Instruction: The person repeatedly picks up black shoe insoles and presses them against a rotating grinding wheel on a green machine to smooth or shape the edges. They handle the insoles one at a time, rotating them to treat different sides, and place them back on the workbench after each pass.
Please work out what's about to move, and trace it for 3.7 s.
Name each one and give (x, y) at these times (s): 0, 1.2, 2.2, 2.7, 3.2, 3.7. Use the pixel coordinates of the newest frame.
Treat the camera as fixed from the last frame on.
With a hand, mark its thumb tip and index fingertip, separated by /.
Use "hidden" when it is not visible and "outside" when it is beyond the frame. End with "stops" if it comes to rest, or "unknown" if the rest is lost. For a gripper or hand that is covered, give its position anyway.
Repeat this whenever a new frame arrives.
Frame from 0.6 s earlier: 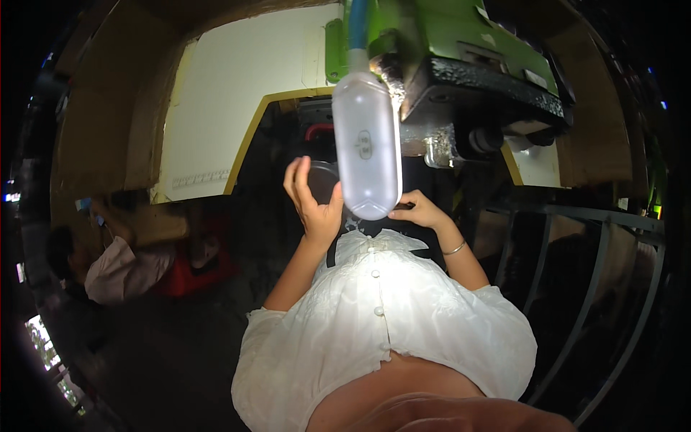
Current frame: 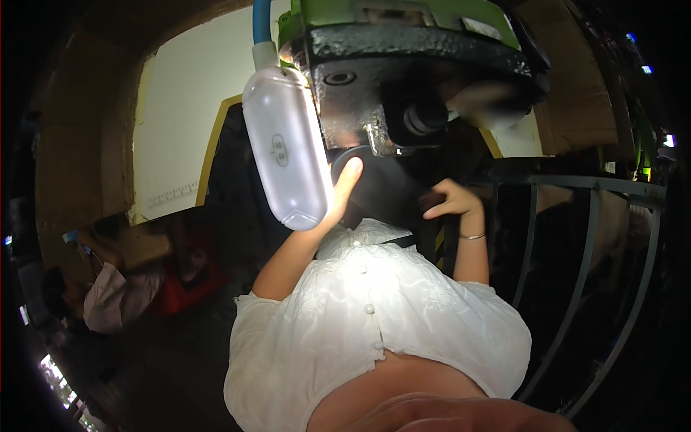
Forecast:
black shoe insole: (380, 188) (381, 188) (382, 173) (370, 189) (356, 193) (357, 177)
left hand: (350, 164)/(354, 169) (367, 182)/(364, 177) (274, 204)/(284, 191) (312, 216)/(316, 209) (338, 187)/(333, 174) (334, 193)/(337, 177)
right hand: (429, 212)/(424, 199) (369, 155)/(366, 118) (435, 137)/(413, 124) (362, 158)/(341, 151) (355, 177)/(351, 156) (369, 170)/(371, 169)

